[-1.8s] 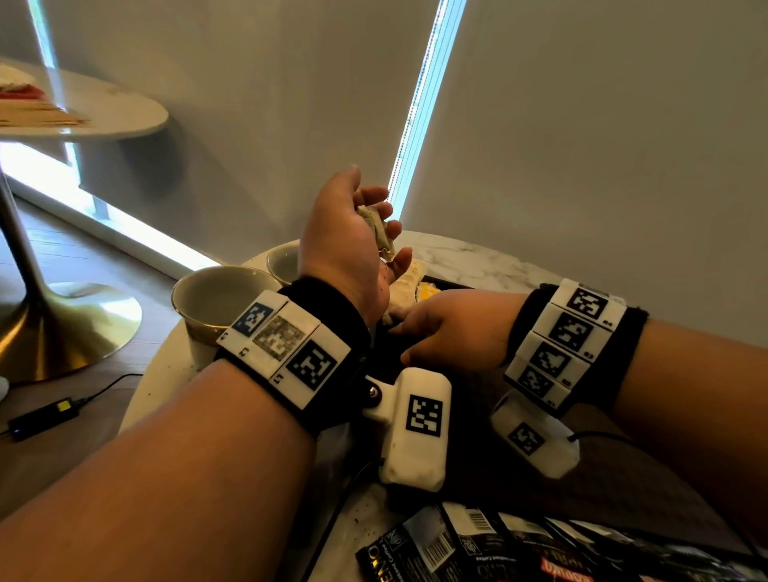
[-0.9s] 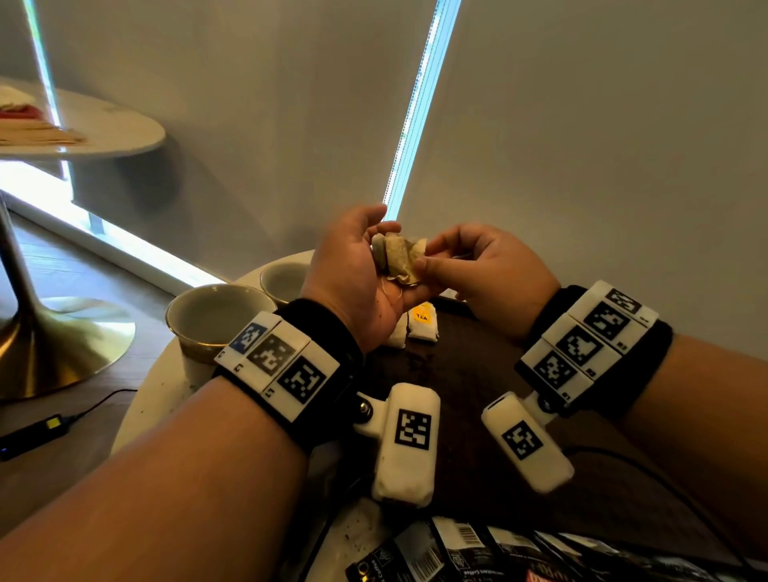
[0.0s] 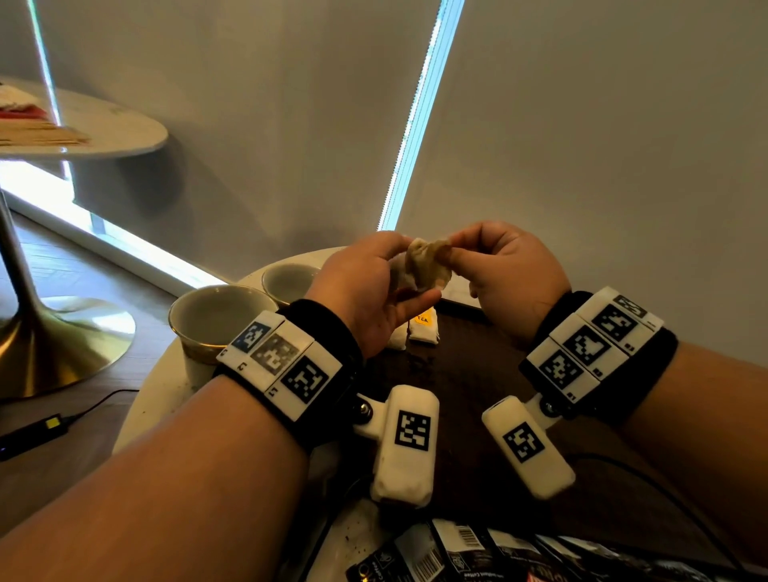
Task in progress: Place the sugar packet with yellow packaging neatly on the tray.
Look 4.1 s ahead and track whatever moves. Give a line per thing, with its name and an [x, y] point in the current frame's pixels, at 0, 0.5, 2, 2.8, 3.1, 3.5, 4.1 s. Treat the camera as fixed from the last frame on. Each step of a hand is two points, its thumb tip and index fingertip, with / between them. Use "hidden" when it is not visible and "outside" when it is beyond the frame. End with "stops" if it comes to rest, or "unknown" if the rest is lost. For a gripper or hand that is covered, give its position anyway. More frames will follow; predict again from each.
pale paper sachet: [426, 264] [444, 258] [394, 336] stops
pale paper sachet: hidden hidden [395, 240] [404, 236] [407, 235] [414, 246] [441, 271]
left hand: [409, 242]/[420, 248] [425, 254]/[428, 254] [376, 227]/[380, 212] [382, 226]/[385, 219] [387, 237]/[385, 221] [401, 242]/[402, 233] [429, 261]/[424, 266]
right hand: [436, 245]/[442, 246] [456, 248]/[450, 241] [386, 303]/[390, 306] [403, 335]/[379, 329] [443, 260]/[432, 257] [430, 256]/[428, 251] [448, 258]/[438, 250]

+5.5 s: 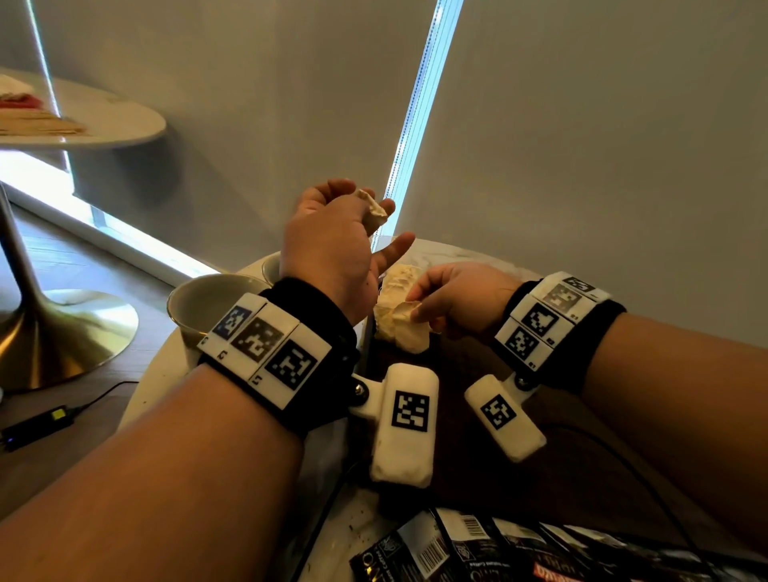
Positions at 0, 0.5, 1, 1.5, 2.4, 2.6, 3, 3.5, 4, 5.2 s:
pale paper sachet: [409, 328] [391, 325] stops
pale paper sachet: [372, 209] [377, 210] [378, 211] [386, 213] [421, 243] [424, 249] [421, 250] [422, 264] [388, 319] [396, 312]
left hand: [364, 210]/[357, 182] [368, 200]/[360, 177] [369, 202]/[361, 180] [381, 201]/[369, 185] [410, 218]/[415, 214] [427, 236]/[427, 222] [421, 225]/[417, 231] [394, 197]/[399, 210] [345, 176]/[365, 191] [350, 183]/[370, 197]
right hand: [412, 316]/[408, 305] [404, 314]/[398, 302] [413, 293]/[410, 283] [393, 322]/[378, 314] [434, 232]/[434, 232] [436, 246]/[437, 231] [435, 260]/[461, 240] [443, 275]/[425, 244] [396, 328]/[384, 311] [444, 300]/[422, 298]

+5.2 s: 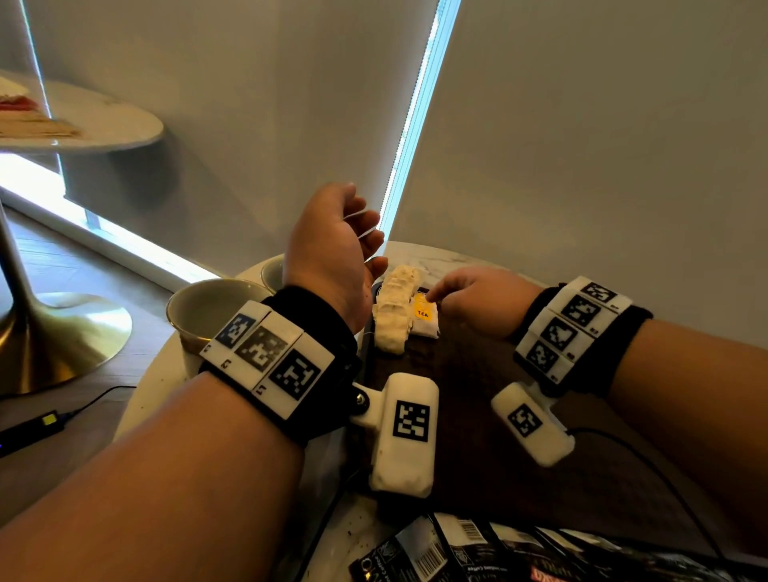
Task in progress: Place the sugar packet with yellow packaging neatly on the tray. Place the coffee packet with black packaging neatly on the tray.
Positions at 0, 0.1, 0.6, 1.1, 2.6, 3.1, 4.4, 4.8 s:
bunch of black coffee packets: hidden hidden hidden hidden outside outside [716, 449] [709, 438]
left hand: [349, 190]/[369, 203] [350, 191]/[371, 204] [356, 196]/[374, 210] [374, 191]/[386, 208] outside outside/[729, 457] [747, 396]/[718, 395] [763, 374]/[752, 409]
right hand: [442, 305]/[420, 303] [448, 316]/[433, 315] [478, 306]/[465, 303] outside outside outside outside outside

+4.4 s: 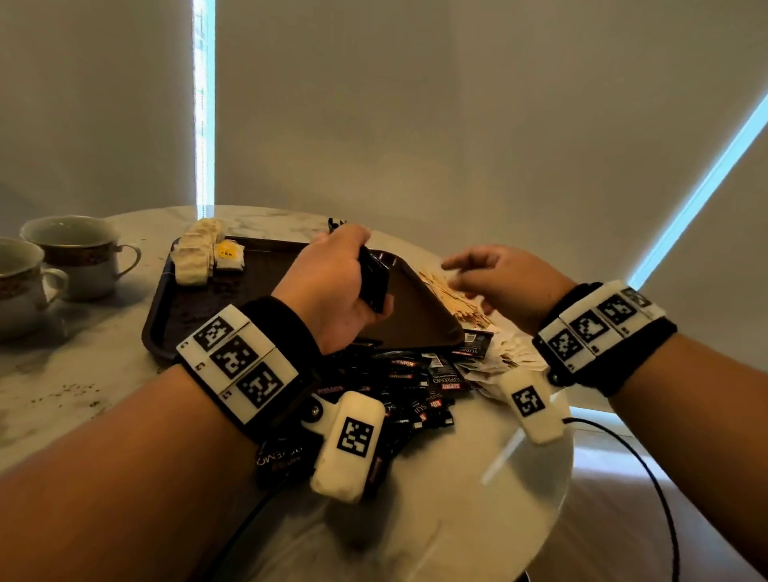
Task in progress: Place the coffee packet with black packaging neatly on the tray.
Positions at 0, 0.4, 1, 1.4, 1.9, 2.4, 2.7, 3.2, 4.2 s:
bunch of black coffee packets: [367, 274] [353, 265] [364, 274] [366, 279] [344, 262] [348, 265] [363, 278] [374, 282] [345, 265]
left hand: [368, 237]/[367, 244] [366, 222]/[369, 243] [373, 236]/[384, 246] [379, 251]/[392, 247] [356, 220]/[363, 232] [359, 226]/[366, 239] [379, 235]/[383, 250] [383, 241]/[398, 259] [353, 223]/[369, 246]
right hand: [443, 284]/[440, 269] [463, 366]/[469, 346] [470, 309]/[480, 291] [415, 310]/[412, 272] [446, 397]/[418, 355] [464, 360]/[459, 361] [481, 307]/[486, 303] [433, 310]/[431, 294] [471, 283]/[475, 288]

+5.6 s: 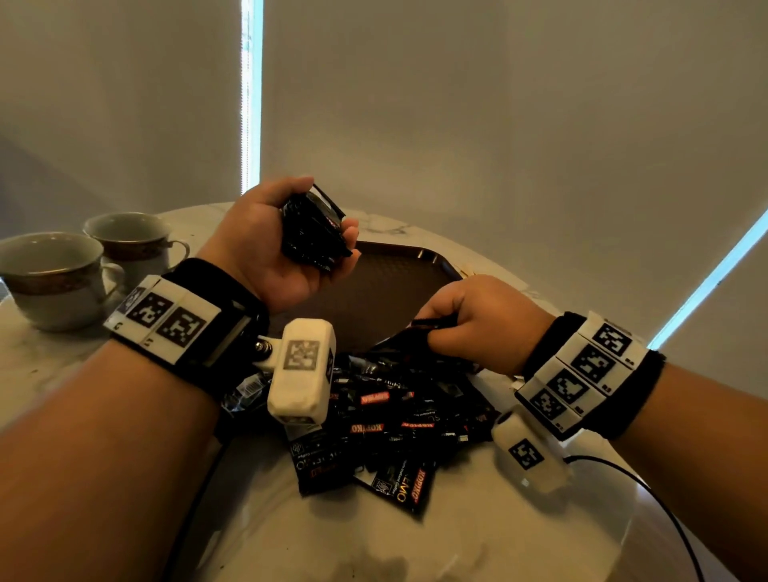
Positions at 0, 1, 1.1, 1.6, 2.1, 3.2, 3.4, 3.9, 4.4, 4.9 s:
bunch of black coffee packets: [316, 230] [372, 266] [370, 259] [374, 258] [374, 248] [368, 260] [370, 262] [389, 275] [360, 252] [359, 251]
left hand: [319, 183]/[347, 212] [381, 225]/[411, 239] [373, 217]/[411, 225] [377, 241]/[410, 229] [389, 233]/[413, 236] [389, 219]/[397, 232] [383, 240]/[384, 241] [406, 228]/[432, 255] [368, 213]/[388, 228] [367, 215]/[387, 229]
right hand: [424, 335]/[411, 338] [434, 208]/[432, 197] [409, 229]/[412, 224] [425, 215]/[430, 210] [391, 272]/[391, 246] [447, 397]/[420, 351] [454, 347]/[436, 351] [427, 294]/[401, 259] [490, 400]/[458, 361] [461, 401]/[442, 368]

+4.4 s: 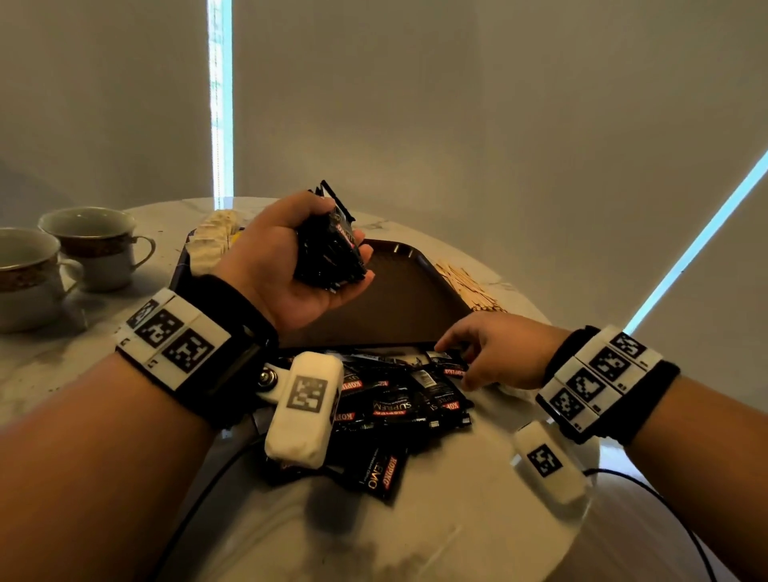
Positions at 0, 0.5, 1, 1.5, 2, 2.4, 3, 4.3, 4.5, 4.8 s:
bunch of black coffee packets: [329, 244] [328, 242] [335, 251] [338, 249] [306, 219] [223, 171] [233, 189] [214, 199] [200, 193] [204, 194]
black and red coffee packet: hidden hidden hidden hidden hidden hidden hidden [296, 196] [293, 228] [283, 247]
left hand: [335, 205]/[356, 220] [334, 207]/[355, 220] [341, 214]/[360, 226] [351, 211]/[377, 228] [310, 181]/[334, 194] [206, 113]/[256, 137] [226, 148]/[269, 172] [214, 168]/[238, 180] [192, 157]/[226, 172] [193, 157]/[229, 174]
right hand: [461, 387]/[431, 351] [434, 389]/[415, 358] [479, 282]/[478, 283] [360, 271]/[360, 249] [372, 250]/[371, 262] [372, 304]/[370, 347] [289, 173]/[280, 142] [299, 216]/[296, 212] [305, 240]/[312, 232] [297, 252]/[292, 250]

